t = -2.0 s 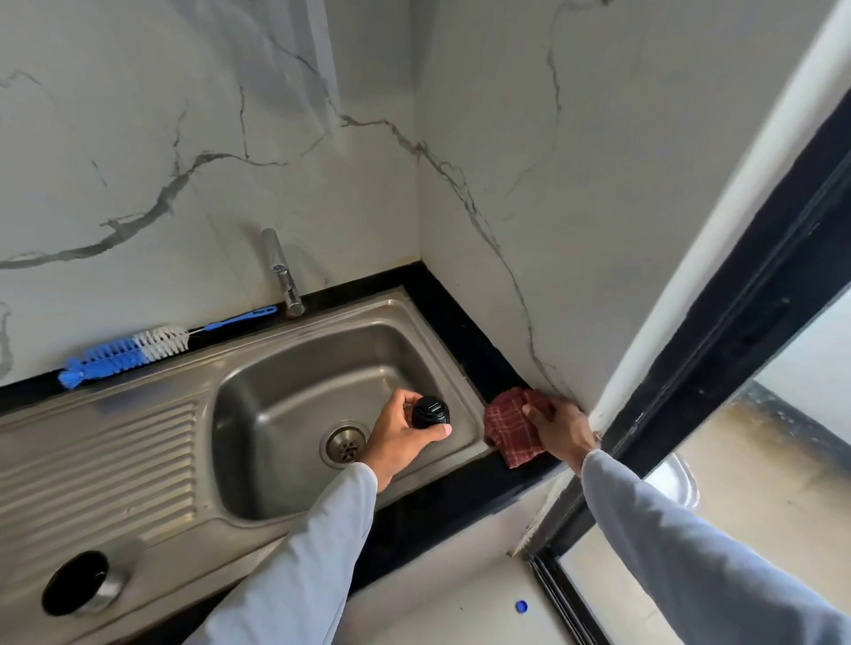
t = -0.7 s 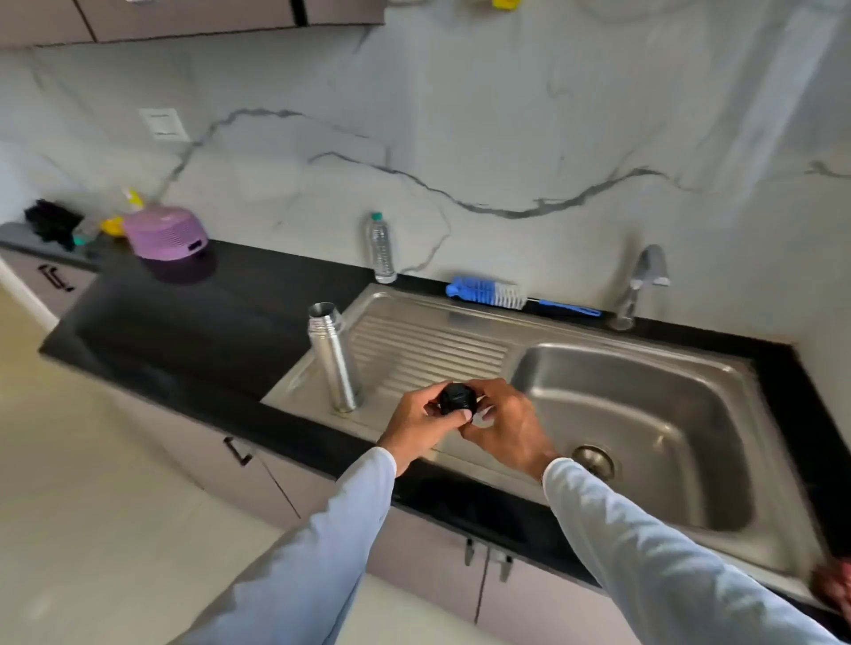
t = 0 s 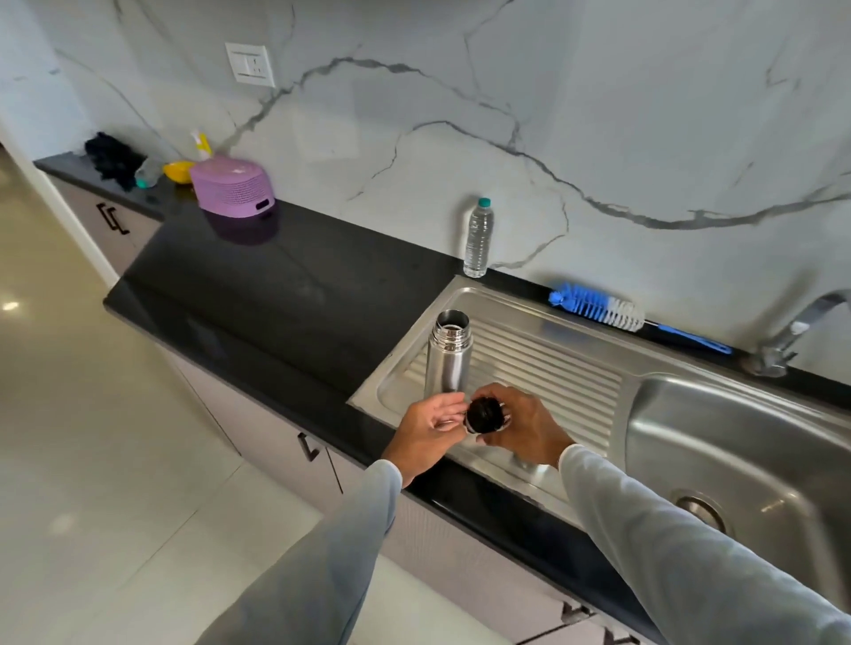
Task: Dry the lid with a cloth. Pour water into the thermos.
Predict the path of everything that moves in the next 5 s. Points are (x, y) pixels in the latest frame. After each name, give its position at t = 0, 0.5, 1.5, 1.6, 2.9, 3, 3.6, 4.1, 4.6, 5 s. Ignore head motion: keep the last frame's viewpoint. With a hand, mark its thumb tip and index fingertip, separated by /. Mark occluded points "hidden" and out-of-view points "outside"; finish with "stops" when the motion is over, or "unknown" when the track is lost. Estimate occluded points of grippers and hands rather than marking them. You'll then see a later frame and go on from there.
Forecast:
clear plastic water bottle: (477, 241) (477, 241) (477, 241) (477, 241) (478, 239) (479, 239) (492, 267) (479, 297) (476, 298) (477, 290)
teal bottle cap: (484, 202) (484, 202) (484, 202) (484, 202) (485, 202) (486, 203) (505, 223) (503, 229) (501, 235) (499, 240)
left hand: (464, 435)/(462, 399) (448, 428)/(443, 415) (403, 370)/(402, 366) (400, 350)/(399, 343) (493, 241)/(472, 225) (498, 243)/(475, 229) (514, 260)/(495, 251) (506, 298)/(500, 271) (502, 299)/(486, 278) (504, 292)/(491, 270)
right hand: (483, 445)/(476, 401) (476, 435)/(487, 404) (482, 406)/(493, 383) (490, 378)/(501, 366) (481, 209)/(486, 205) (482, 209)/(487, 206) (494, 232)/(506, 227) (490, 247)/(517, 251) (492, 244)/(513, 252) (482, 228)/(518, 250)

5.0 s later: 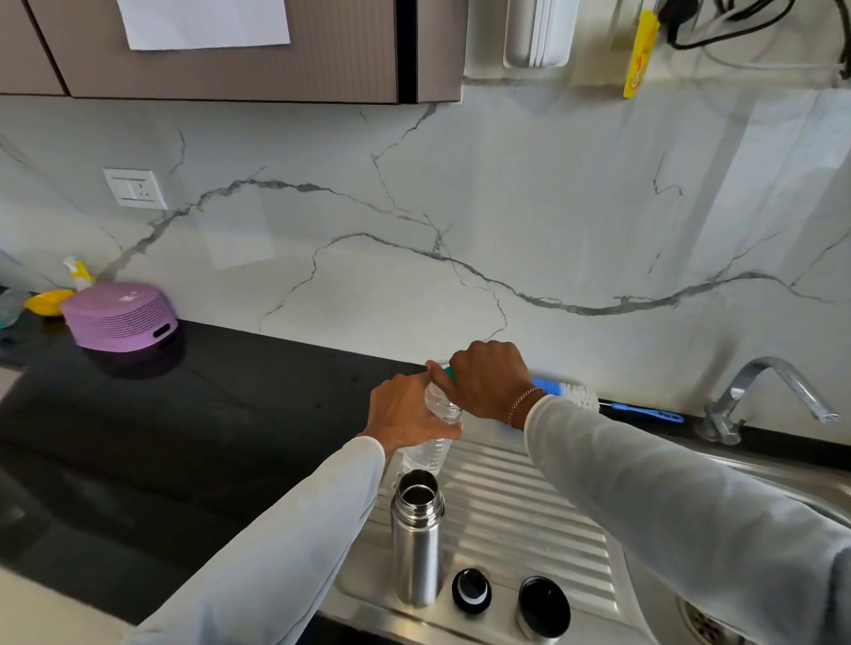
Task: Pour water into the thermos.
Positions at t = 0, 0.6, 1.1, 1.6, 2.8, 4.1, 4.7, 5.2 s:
clear plastic water bottle: (433, 426) (430, 432) (425, 428) (418, 431) (437, 422) (526, 505) (524, 488) (530, 471)
teal bottle cap: (449, 372) (442, 384) (439, 385) (461, 408) hidden (478, 503) stops
left hand: (465, 425)/(443, 398) (443, 446)/(449, 418) (441, 444)/(447, 396) (433, 446)/(433, 412) (464, 438)/(436, 394) (454, 542)/(431, 502) (462, 541)/(437, 498) (463, 540)/(439, 496)
right hand: (428, 362)/(471, 377) (426, 389)/(452, 382) (445, 391)/(420, 382) (461, 432)/(455, 401) (417, 468)/(437, 417) (492, 523)/(492, 444) (503, 513)/(482, 431) (503, 492)/(480, 416)

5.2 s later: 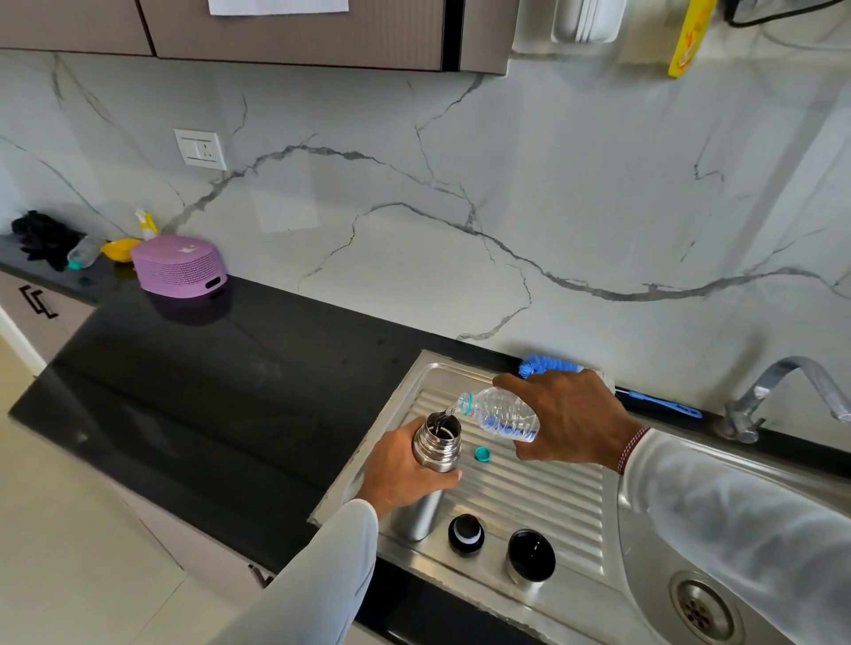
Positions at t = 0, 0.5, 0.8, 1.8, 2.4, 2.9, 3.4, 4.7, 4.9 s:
clear plastic water bottle: (528, 418) (521, 411) (518, 406) (520, 403) (520, 399) (523, 399) (522, 395) (523, 388) (523, 386)
left hand: (463, 480)/(445, 442) (457, 480)/(437, 444) (453, 481)/(433, 447) (447, 481)/(427, 449) stops
right hand: (503, 439)/(490, 370) (502, 432)/(485, 367) (498, 426)/(480, 362) (499, 423)/(483, 363) (497, 416)/(478, 356) (501, 417)/(481, 358) (501, 412)/(477, 353) (500, 404)/(473, 349) (500, 404)/(472, 348)

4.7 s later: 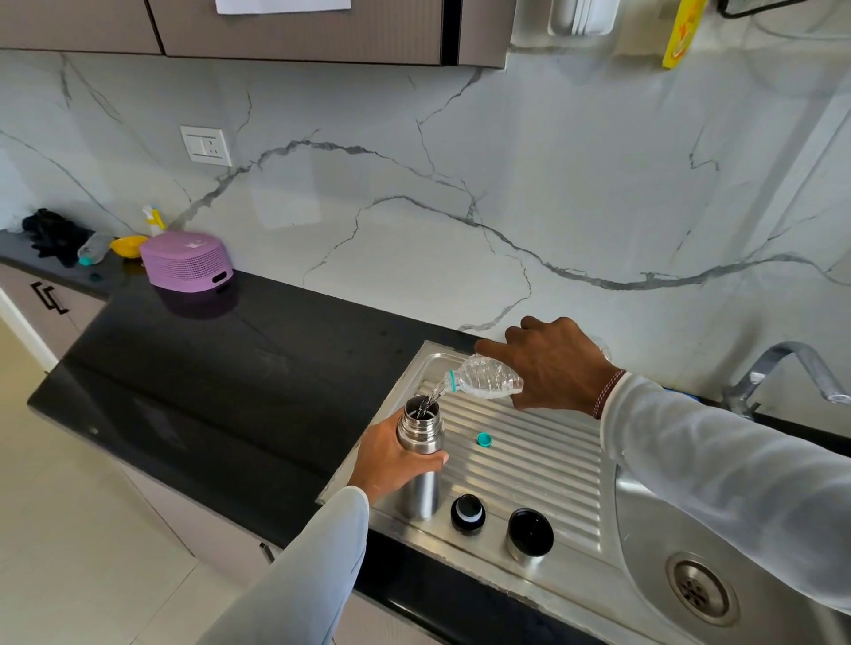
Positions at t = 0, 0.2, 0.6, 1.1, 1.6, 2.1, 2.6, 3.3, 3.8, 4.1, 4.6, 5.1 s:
clear plastic water bottle: (521, 370) (521, 368) (519, 366) (519, 360) (516, 348) (505, 343) (485, 333) (472, 330) (474, 338) (476, 342) (464, 351) (429, 347)
left hand: (447, 461)/(432, 428) (447, 461)/(430, 431) (448, 461)/(431, 432) (447, 460)/(431, 429) (447, 462)/(432, 430) (447, 461)/(431, 429) (448, 459)/(430, 430) (448, 460)/(431, 427) (452, 462)/(431, 429) (450, 460)/(430, 422) (374, 350)/(401, 361) (455, 354)/(448, 333)
right hand: (499, 386)/(473, 333) (499, 386)/(472, 332) (502, 386)/(475, 336) (508, 379)/(477, 335) (518, 369)/(475, 334) (508, 355)/(462, 334) (489, 363)/(441, 336) (469, 359)/(426, 342) (477, 368)/(429, 345) (473, 357)/(431, 333) (436, 360)/(469, 324) (441, 382)/(454, 346)

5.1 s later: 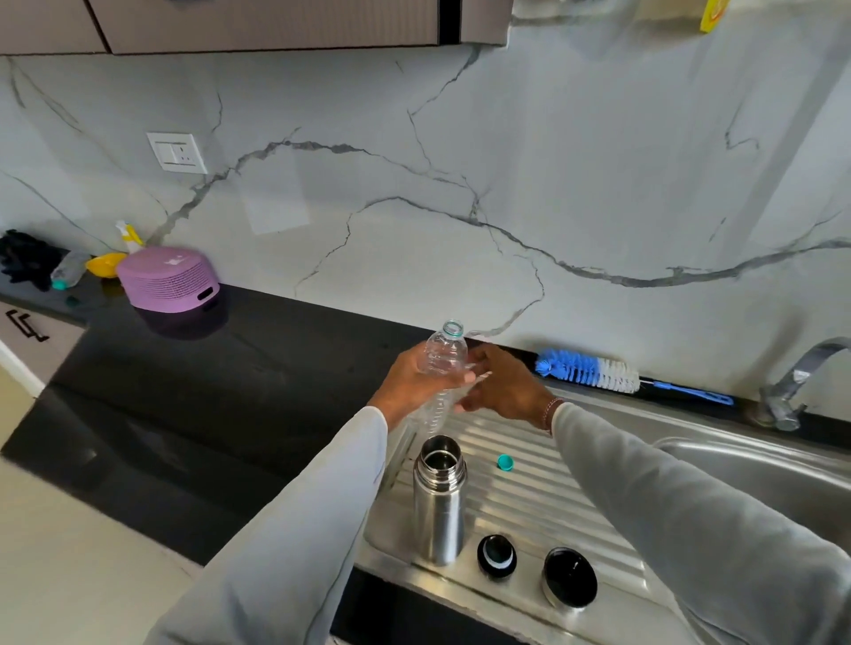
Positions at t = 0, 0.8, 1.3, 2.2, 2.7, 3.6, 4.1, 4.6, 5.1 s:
clear plastic water bottle: (440, 372) (442, 386) (445, 385) (449, 393) (453, 394) (441, 365) (450, 310) stops
teal bottle cap: (504, 461) (494, 419) (482, 370) (481, 383) (487, 381) (440, 316) (457, 269) (449, 274) (450, 274)
left hand: (472, 381)/(460, 355) (468, 412)/(451, 377) (464, 407)/(450, 372) (461, 422)/(456, 384) (466, 425)/(464, 386) (467, 365)/(461, 342) (438, 372)/(408, 333) (437, 362)/(407, 326) (427, 376)/(409, 336)
right hand: (457, 411)/(467, 367) (490, 431)/(491, 416) (482, 392)/(481, 366) (484, 392)/(478, 378) (485, 390)/(490, 376) (437, 402)/(441, 368) (439, 324)/(458, 307) (440, 324)/(459, 311) (449, 342)/(469, 324)

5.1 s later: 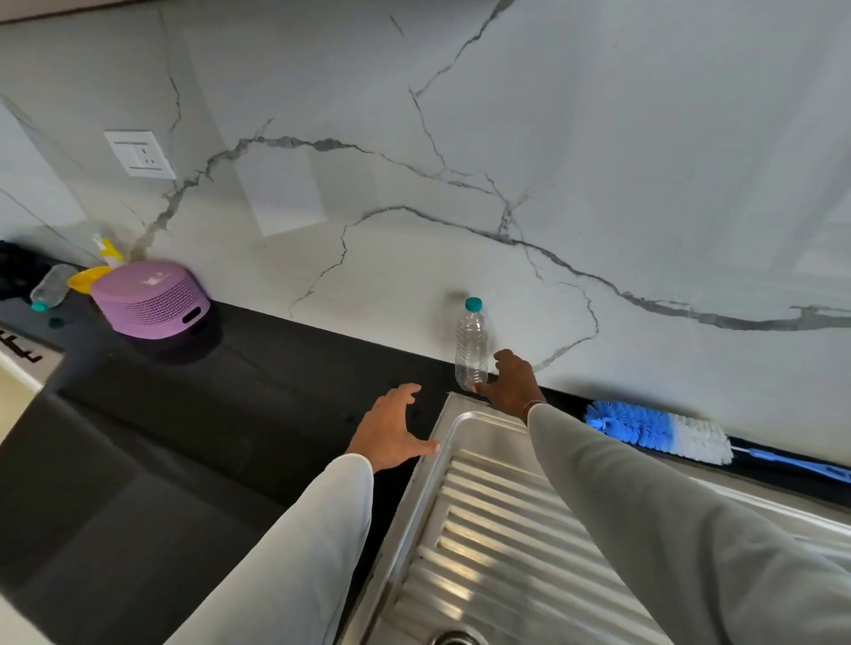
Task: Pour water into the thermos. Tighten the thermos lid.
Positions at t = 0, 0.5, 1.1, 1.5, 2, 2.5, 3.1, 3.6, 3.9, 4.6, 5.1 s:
steel thermos: (453, 638) (453, 638) (453, 638) (460, 644) outside outside outside outside outside outside outside
left hand: (442, 448)/(419, 388) (413, 575)/(429, 503) outside outside outside outside outside outside outside stops
right hand: (471, 389)/(496, 362) (536, 545)/(531, 498) outside outside outside/(513, 625) outside/(420, 616) outside outside/(481, 577) outside/(432, 629) outside/(453, 613) outside/(492, 641)

